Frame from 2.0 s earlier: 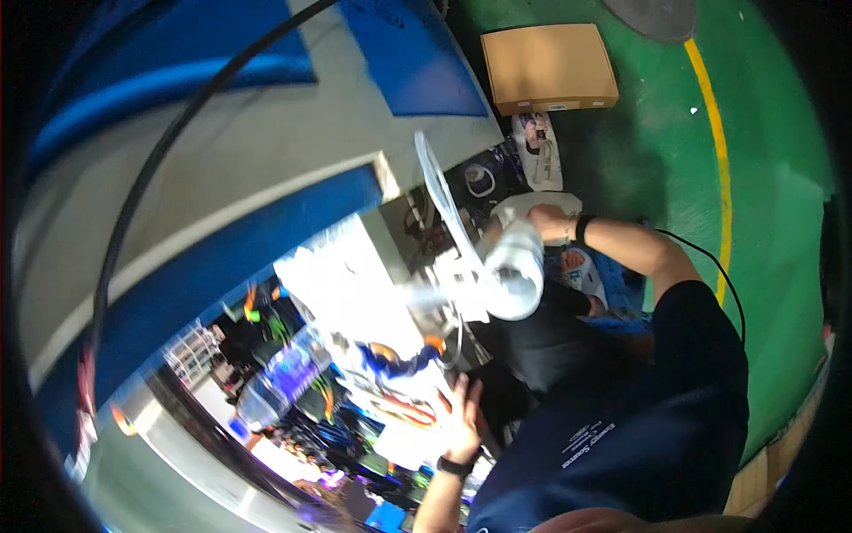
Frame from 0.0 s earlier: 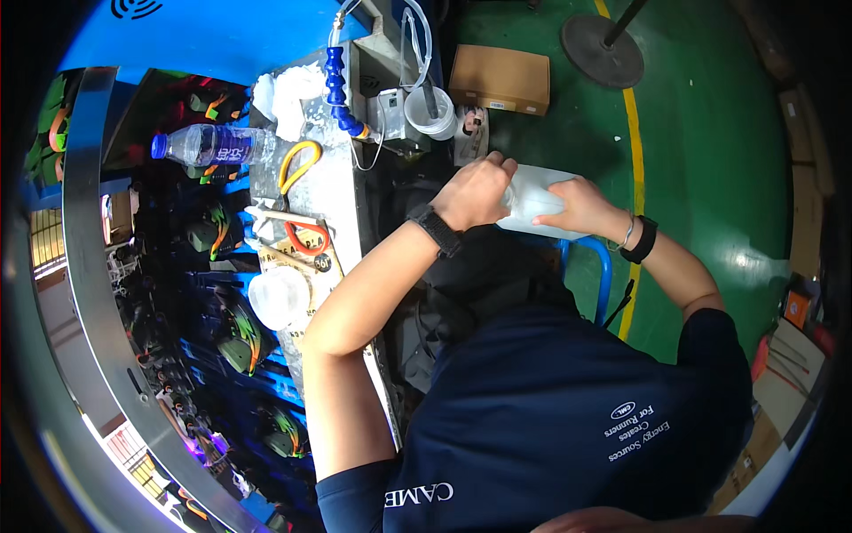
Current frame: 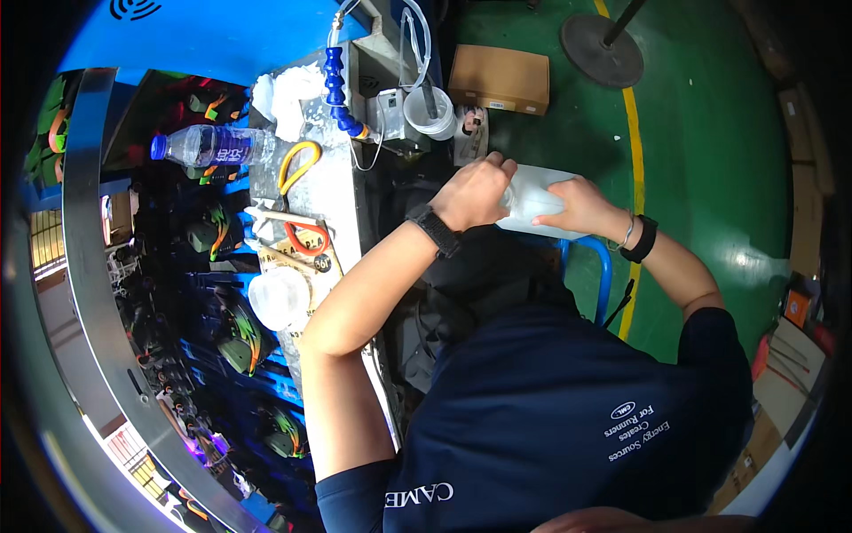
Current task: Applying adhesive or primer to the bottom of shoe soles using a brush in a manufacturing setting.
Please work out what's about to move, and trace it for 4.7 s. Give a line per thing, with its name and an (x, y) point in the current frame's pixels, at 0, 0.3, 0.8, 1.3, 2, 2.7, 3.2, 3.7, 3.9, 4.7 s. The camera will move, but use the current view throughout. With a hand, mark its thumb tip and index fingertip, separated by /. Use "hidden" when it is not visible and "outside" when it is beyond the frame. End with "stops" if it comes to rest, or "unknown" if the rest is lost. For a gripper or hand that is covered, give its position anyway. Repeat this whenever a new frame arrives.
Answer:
white plastic jug: (539, 201) (538, 204) (536, 203) (534, 201) (525, 197) (522, 192) (484, 218) (338, 308) (316, 311) (299, 302)
small white jug cap: hidden hidden hidden hidden hidden (480, 178) (373, 320) (441, 328) (431, 317) (456, 295)
left hand: (504, 206)/(505, 174) (492, 221)/(506, 193) (485, 225)/(500, 198) (481, 208)/(495, 188) (475, 204)/(490, 183) (484, 192)/(481, 167) (388, 326)/(361, 312) (446, 342)/(389, 278) (435, 330)/(376, 275) (441, 305)/(409, 239)
right hand: (540, 223)/(558, 206) (538, 231)/(552, 212) (529, 241)/(542, 221) (524, 231)/(538, 216) (511, 230)/(527, 214) (515, 211)/(529, 198) (513, 218)/(523, 196) (294, 303)/(309, 275) (264, 300)/(275, 281) (243, 281)/(246, 268)

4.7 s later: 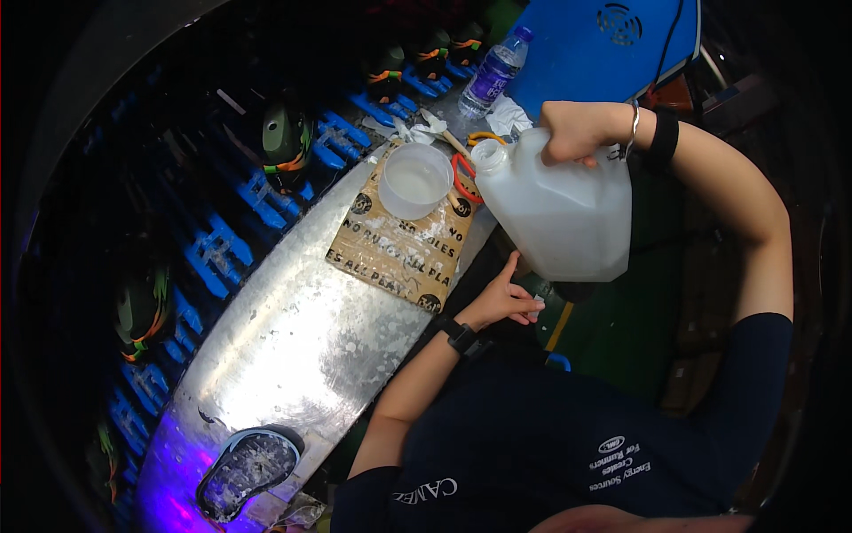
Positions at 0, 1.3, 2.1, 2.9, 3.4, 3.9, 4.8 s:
white plastic jug: (559, 208) (547, 200) (539, 197) (584, 250) (588, 271) (558, 282) (513, 269)
small white jug cap: (535, 309) (539, 305) (527, 300) (490, 207) (498, 244) (467, 286) (538, 239)
left hand: (539, 305)/(512, 256) (539, 300)/(510, 255) (527, 294)/(497, 248) (578, 215)/(580, 187) (578, 250)/(587, 232) (543, 292)/(548, 257) (474, 281)/(464, 272)
right hand: (559, 157)/(573, 159) (533, 151)/(548, 149) (534, 146)/(551, 149) (608, 242)/(605, 242) (594, 273)/(593, 270) (561, 294)/(560, 290) (509, 275)/(510, 278)

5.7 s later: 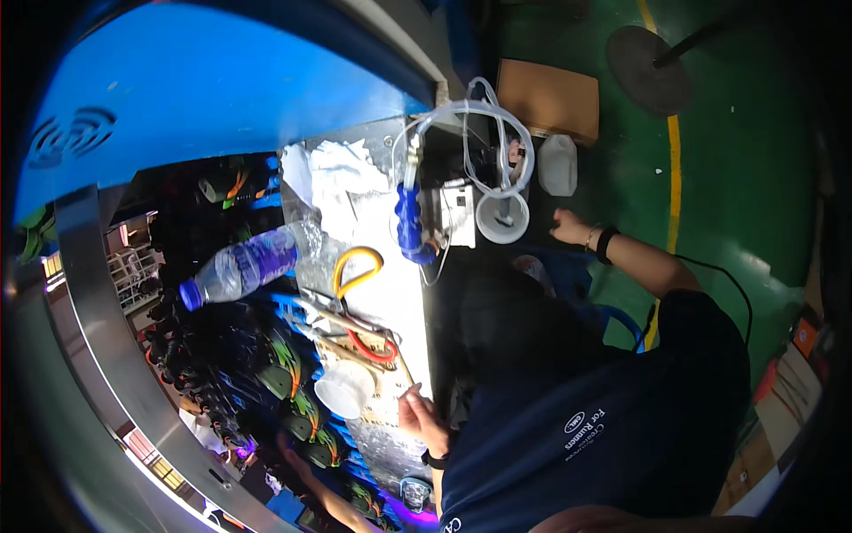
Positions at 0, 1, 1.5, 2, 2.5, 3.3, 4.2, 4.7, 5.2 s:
wooden-handled brush: (341, 350) (341, 350) (341, 350) (326, 341) (289, 374) (308, 381) (289, 387) (305, 392) (306, 381)
black sole with orange and green trim: hidden hidden hidden hidden hidden outside (209, 530) (388, 513) (367, 505)
left hand: (411, 394)/(421, 386) (440, 441)/(432, 418) (407, 457)/(400, 443) (403, 455)/(396, 440) (394, 451)/(388, 436) outside outside (412, 503)/(382, 486) (391, 504)/(359, 481)
right hand: (553, 229)/(555, 218) (391, 343)/(381, 344) (351, 331)/(337, 344) (346, 334)/(339, 338) (287, 358)/(287, 353) (302, 363)/(298, 365) (292, 373)/(284, 372) (313, 395)/(316, 389) (321, 389)/(325, 376)

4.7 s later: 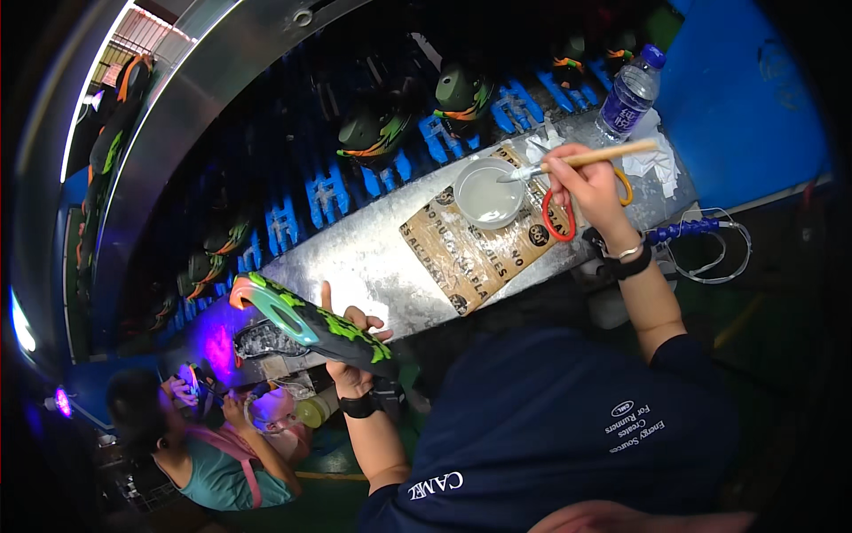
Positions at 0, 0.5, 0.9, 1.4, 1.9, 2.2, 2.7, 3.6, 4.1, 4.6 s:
wooden-handled brush: (582, 159) (544, 152) (542, 159) (560, 164) (549, 170) (526, 183) (522, 196) (533, 207) (530, 212) (539, 296)
black sole with orange and green trim: (313, 324) (314, 284) (341, 275) (392, 276) (393, 306) (403, 327) (393, 338) (419, 328) (416, 323) (414, 321)
left hand: (354, 347)/(328, 289) (337, 319)/(331, 253) (303, 262)/(342, 220) (350, 246)/(385, 233) (370, 249)/(407, 248) (388, 257)/(428, 260) (384, 267)/(428, 268) (405, 271)/(421, 229) (407, 266)/(414, 216) (410, 258)/(418, 208)
right hand: (552, 163)/(546, 164) (518, 167)/(522, 168) (519, 176)/(519, 176) (526, 185)/(527, 179) (508, 189)/(505, 179) (483, 204)/(482, 192) (483, 205)/(479, 200) (495, 220)/(490, 213) (489, 228)/(484, 218) (502, 305)/(492, 300)

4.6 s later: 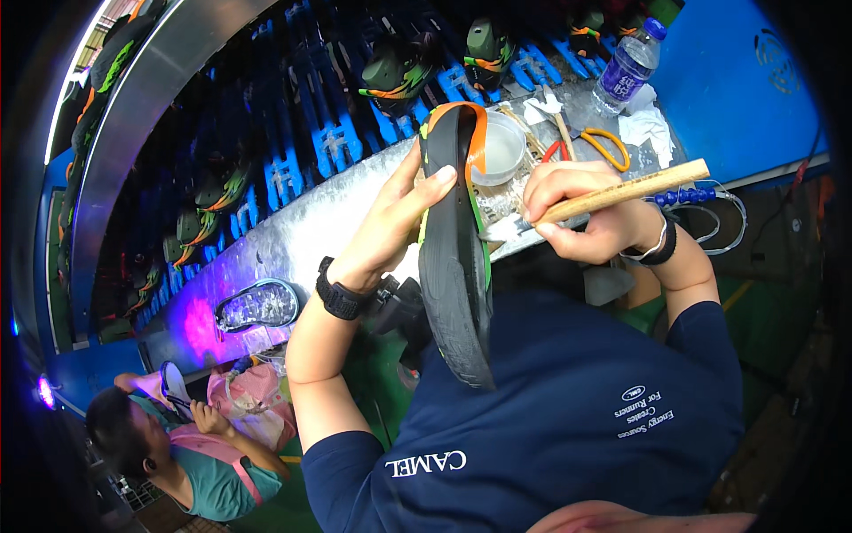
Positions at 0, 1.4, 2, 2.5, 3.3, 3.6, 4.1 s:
wooden-handled brush: (599, 200) (699, 190) (689, 185) (686, 177) (681, 184) (586, 121) (532, 106)
black sole with orange and green trim: hidden (142, 40) (142, 40) (142, 40) (67, 112) (316, 301) (383, 310)
right hand: (547, 226)/(540, 218) (688, 186)/(683, 173) (678, 182)/(676, 176) (676, 175)/(671, 167) (668, 184)/(664, 172) (549, 135)/(548, 127) (509, 131)/(514, 128)

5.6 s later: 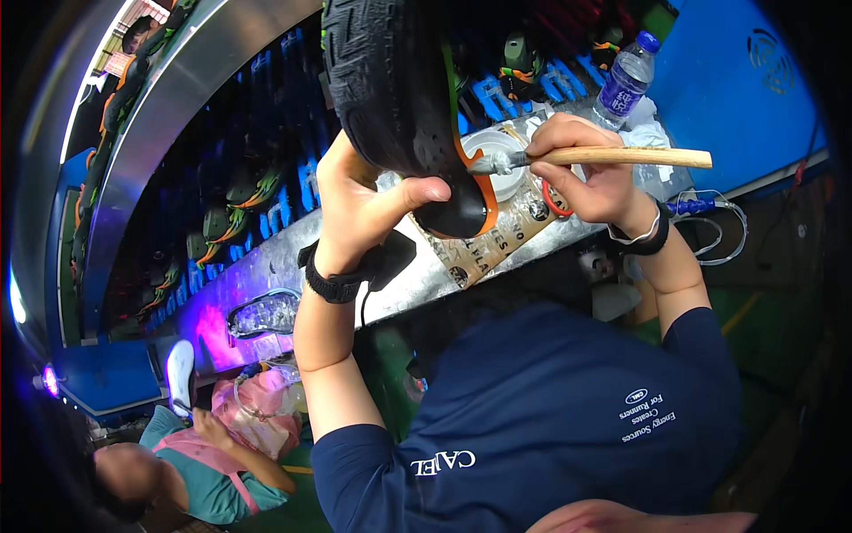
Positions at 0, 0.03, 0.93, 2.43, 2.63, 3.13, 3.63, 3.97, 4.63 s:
wooden-handled brush: (592, 156) (593, 158) (600, 156) (617, 98) (617, 108) (589, 204) (592, 201) (601, 183) (692, 226)
black sole with orange and green trim: (406, 113) (407, 113) (407, 102) (479, 137) (478, 135) (464, 119) (468, 118) (472, 112) hidden
left hand: (450, 196)/(418, 122) (449, 195)/(416, 123) (450, 181)/(417, 126) (491, 179)/(480, 128) (492, 178)/(478, 125) (481, 153)/(463, 105) (487, 153)/(465, 99) (494, 157)/(464, 84) unknown
right hand: (539, 168)/(539, 159) (539, 170)/(539, 161) (556, 173)/(555, 160) (561, 103)/(563, 93) (560, 102)/(564, 92) (538, 200)/(541, 191) (548, 207)/(547, 198) (561, 209)/(559, 202) (684, 219)/(681, 211)

